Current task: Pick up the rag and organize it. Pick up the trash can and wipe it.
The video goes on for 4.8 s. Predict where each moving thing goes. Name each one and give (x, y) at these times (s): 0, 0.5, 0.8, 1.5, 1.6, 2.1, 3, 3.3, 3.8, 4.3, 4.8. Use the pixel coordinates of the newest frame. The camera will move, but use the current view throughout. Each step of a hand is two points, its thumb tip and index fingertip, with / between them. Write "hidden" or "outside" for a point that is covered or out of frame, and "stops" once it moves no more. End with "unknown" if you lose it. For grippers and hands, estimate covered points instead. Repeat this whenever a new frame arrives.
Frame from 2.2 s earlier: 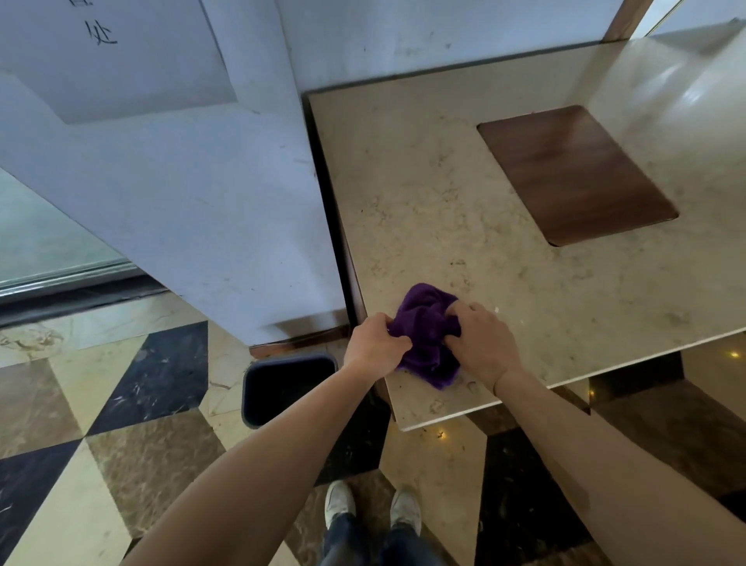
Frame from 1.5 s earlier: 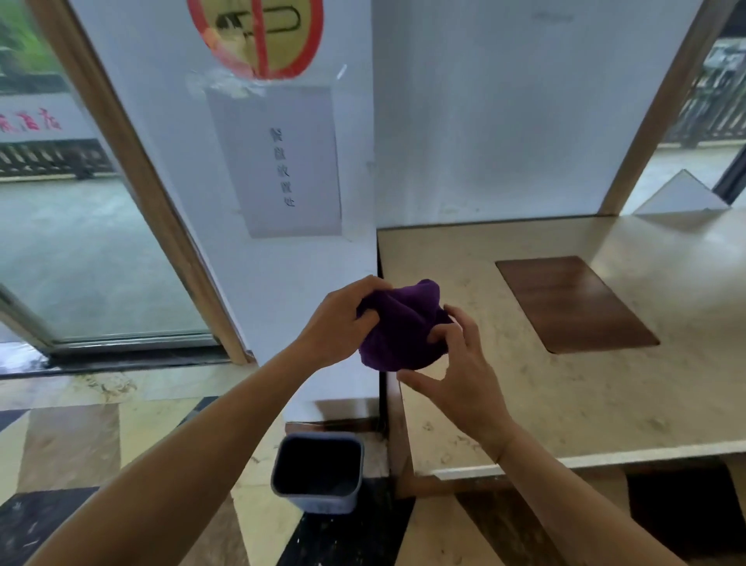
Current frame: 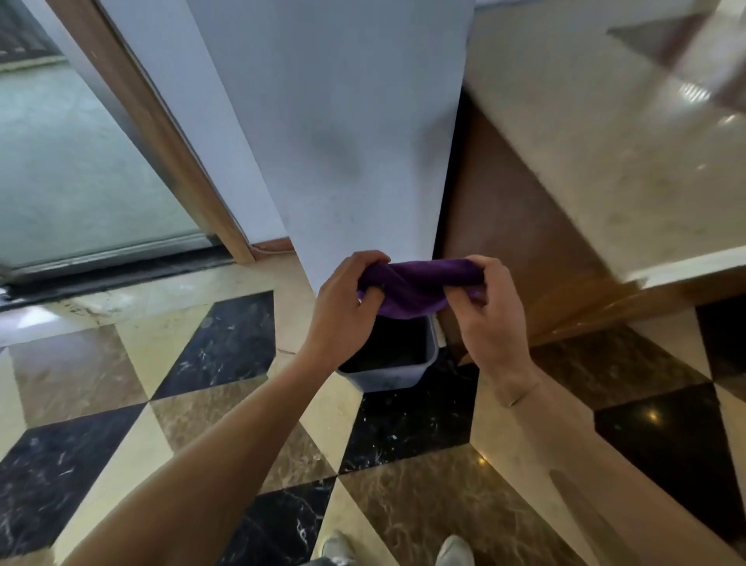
purple rag: (416, 286) (423, 403) (429, 415) (434, 423) (437, 424) (383, 404) (426, 419) (376, 404) (441, 417) (396, 426) (426, 428)
gray plastic trash can: (390, 350) (390, 350) (390, 350) (385, 366) (382, 379) (401, 405) (388, 404) (401, 410) (391, 408) (394, 405) (388, 406)
left hand: (372, 298)/(388, 269) (409, 410)/(416, 396) (420, 434)/(429, 414) (375, 376)/(364, 380) (371, 374)/(361, 379) (362, 398)/(360, 409) (351, 401)/(349, 419) (360, 411)/(358, 422) (353, 407)/(347, 425) (361, 405)/(361, 424) (353, 406)/(348, 423)
right hand: (447, 294)/(454, 273) (428, 400)/(444, 386) (443, 412)/(445, 402) (454, 412)/(459, 402) (459, 413)/(465, 405) (382, 399)/(390, 382) (426, 418)/(431, 404) (369, 408)/(369, 389) (443, 412)/(443, 409) (391, 426)/(393, 412) (434, 429)/(434, 422)

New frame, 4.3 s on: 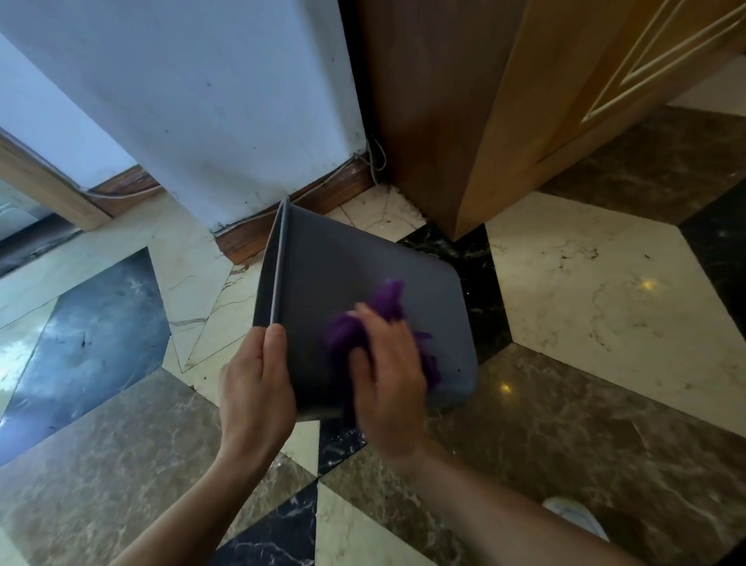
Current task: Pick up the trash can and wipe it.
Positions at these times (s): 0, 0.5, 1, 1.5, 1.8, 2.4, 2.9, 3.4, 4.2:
purple rag: (368, 336) (435, 333) (469, 312) (448, 306) (479, 300) (430, 260) (321, 256) (456, 259) (438, 260)
gray plastic trash can: (359, 309) (349, 319) (352, 323) (359, 304) (363, 263) (340, 292) (369, 295) (340, 303) (332, 308)
left hand: (273, 321)/(289, 361) (259, 331)/(266, 374) (251, 323)/(266, 321) (331, 178)/(323, 206) (302, 234)/(303, 251) (276, 283)/(290, 314) (285, 329)/(301, 339) (247, 339)/(264, 360) (240, 331)/(254, 356)
right hand: (358, 342)/(355, 313) (450, 328)/(445, 320) (474, 285)/(474, 299) (448, 299)/(456, 288) (494, 274)/(484, 288) (449, 243)/(431, 236) (323, 258)/(319, 216) (467, 244)/(459, 260) (444, 247)/(437, 253)

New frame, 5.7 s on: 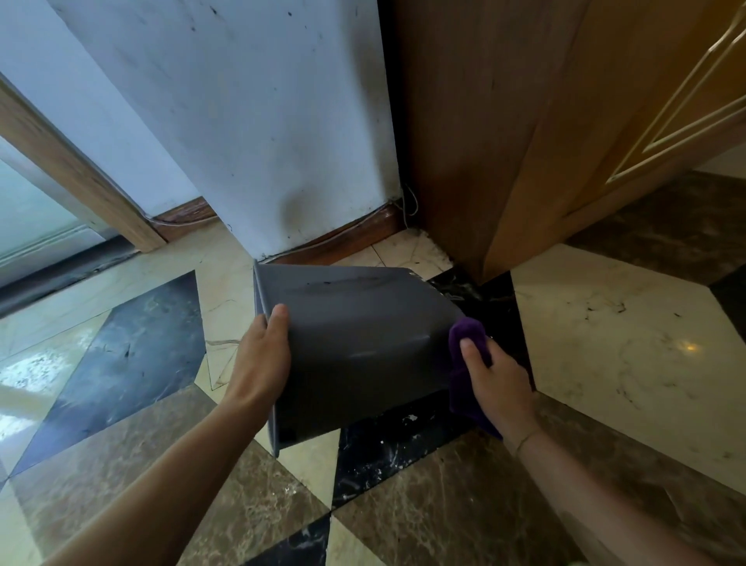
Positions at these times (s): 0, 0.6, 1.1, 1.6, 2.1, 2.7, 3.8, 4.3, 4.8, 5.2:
purple rag: (466, 362) (305, 337) (409, 309) (474, 384) (360, 352) (479, 385) (441, 327) (439, 305) (361, 369) (455, 353)
gray plastic trash can: (356, 348) (397, 349) (363, 363) (374, 362) (398, 353) (377, 351) (364, 375) (350, 392) (338, 398) (340, 372)
left hand: (285, 307)/(298, 326) (332, 398)/(350, 382) (302, 418)/(309, 395) (298, 394)/(313, 387) (323, 395)/(331, 382) (316, 375)/(324, 382) (293, 384)/(286, 391) (272, 355)/(282, 368) (273, 336)/(282, 345) (304, 376)/(315, 377)
right hand: (467, 338)/(462, 347) (307, 339)/(308, 300) (411, 304)/(411, 295) (483, 376)/(470, 379) (344, 364)/(342, 329) (491, 369)/(481, 372) (451, 329)/(452, 327) (454, 284)/(444, 294) (363, 386)/(366, 363) (454, 319)/(451, 324)

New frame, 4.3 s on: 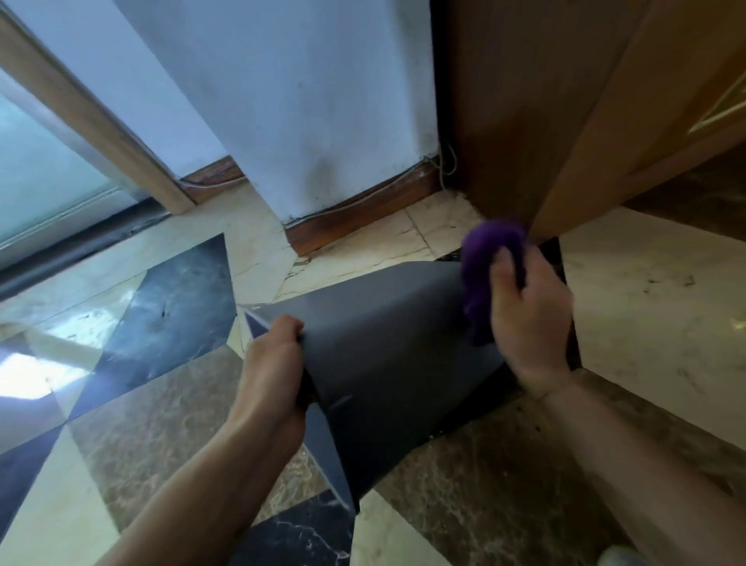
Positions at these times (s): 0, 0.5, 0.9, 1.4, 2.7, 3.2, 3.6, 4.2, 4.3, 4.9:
purple rag: (487, 271) (398, 339) (500, 324) (482, 314) (358, 287) (489, 308) (562, 321) (369, 295) (423, 294) (518, 330)
gray plastic trash can: (385, 362) (374, 365) (375, 338) (391, 357) (438, 343) (385, 344) (383, 348) (380, 355) (373, 352) (368, 345)
left hand: (302, 320)/(313, 334) (303, 300)/(313, 310) (337, 344)/(348, 345) (447, 229)/(408, 205) (329, 307)/(357, 309) (290, 304)/(308, 309) (266, 313)/(295, 318) (277, 327)/(299, 325) (274, 323)/(299, 323) (284, 220)/(297, 260)
right hand: (507, 247)/(493, 258) (401, 357)/(403, 332) (500, 288)/(496, 292) (481, 303)/(476, 296) (332, 297)/(329, 225) (498, 289)/(483, 299) (569, 289)/(560, 320) (382, 294)/(372, 264) (446, 284)/(438, 267) (526, 298)/(516, 296)

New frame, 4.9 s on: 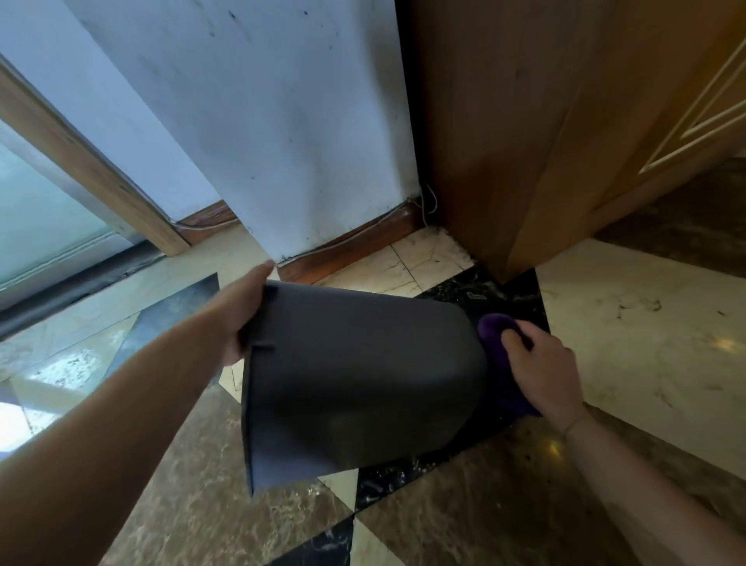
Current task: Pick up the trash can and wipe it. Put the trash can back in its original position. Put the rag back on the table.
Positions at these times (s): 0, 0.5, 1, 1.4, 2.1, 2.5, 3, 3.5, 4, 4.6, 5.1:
purple rag: (499, 359) (498, 368) (485, 325) (475, 316) (468, 239) (465, 242) (461, 192) hidden hidden hidden hidden
gray plastic trash can: (359, 379) (354, 345) (347, 338) (330, 337) (354, 245) (356, 244) (351, 235) stops
left hand: (277, 264)/(289, 300) (281, 332)/(299, 340) (229, 353)/(256, 348) (212, 344)/(237, 336) (278, 271)/(278, 257) (280, 264)/(274, 250) (255, 210)/(259, 205) unknown
right hand: (504, 329)/(495, 327) (484, 324)/(480, 331) (465, 262)/(460, 260) (422, 275)/(423, 280) (433, 198)/(434, 192) (440, 191)/(438, 194) (443, 122)/(436, 123) unknown

